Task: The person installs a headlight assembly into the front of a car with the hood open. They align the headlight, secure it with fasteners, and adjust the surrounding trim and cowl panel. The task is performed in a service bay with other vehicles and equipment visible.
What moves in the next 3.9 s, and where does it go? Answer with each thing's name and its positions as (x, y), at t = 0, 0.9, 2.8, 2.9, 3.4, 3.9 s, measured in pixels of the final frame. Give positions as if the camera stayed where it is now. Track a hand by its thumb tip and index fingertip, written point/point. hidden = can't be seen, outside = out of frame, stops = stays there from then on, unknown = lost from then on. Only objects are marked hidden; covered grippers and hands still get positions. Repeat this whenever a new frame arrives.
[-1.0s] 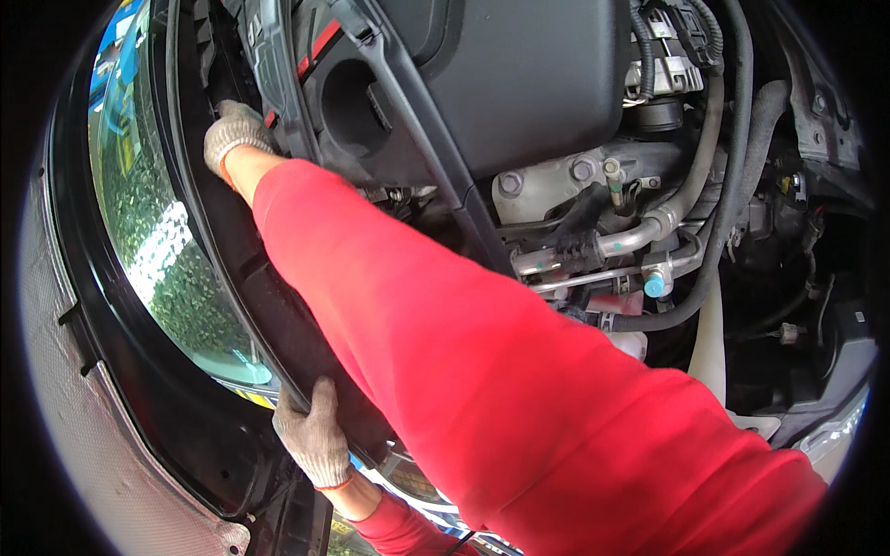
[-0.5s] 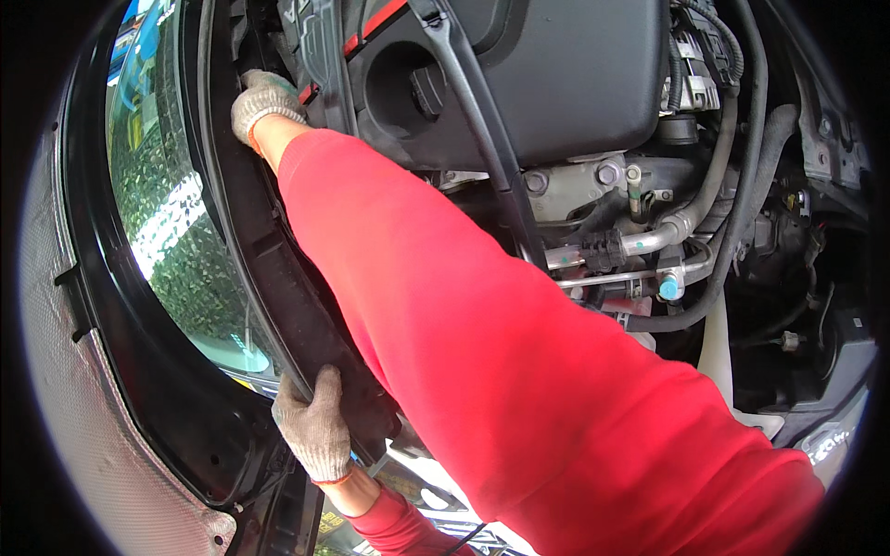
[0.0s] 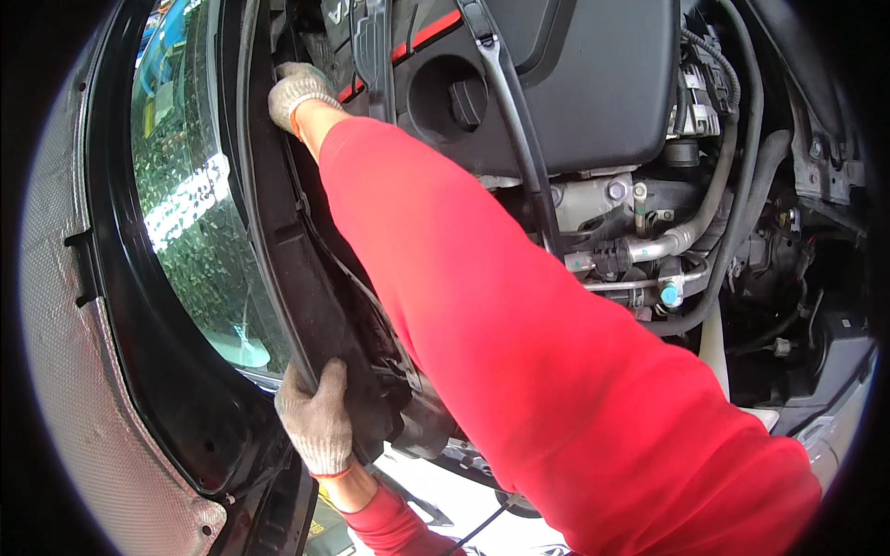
black plastic cowl panel: (282, 243) (305, 249) (310, 241) (299, 245) (293, 248) (308, 248)
orange-handled hand tool: hidden hidden (323, 98) (321, 102) (303, 110) (304, 112)
left hand: (332, 364)/(324, 349) (352, 356)/(338, 343) (353, 350)/(338, 334) (335, 360)/(325, 347) (336, 358)/(326, 343) (366, 348)/(349, 330)
right hand: (282, 94)/(280, 78) (314, 106)/(307, 94) (305, 92)/(304, 84) (297, 93)/(298, 87) (303, 99)/(302, 94) (306, 98)/(303, 87)

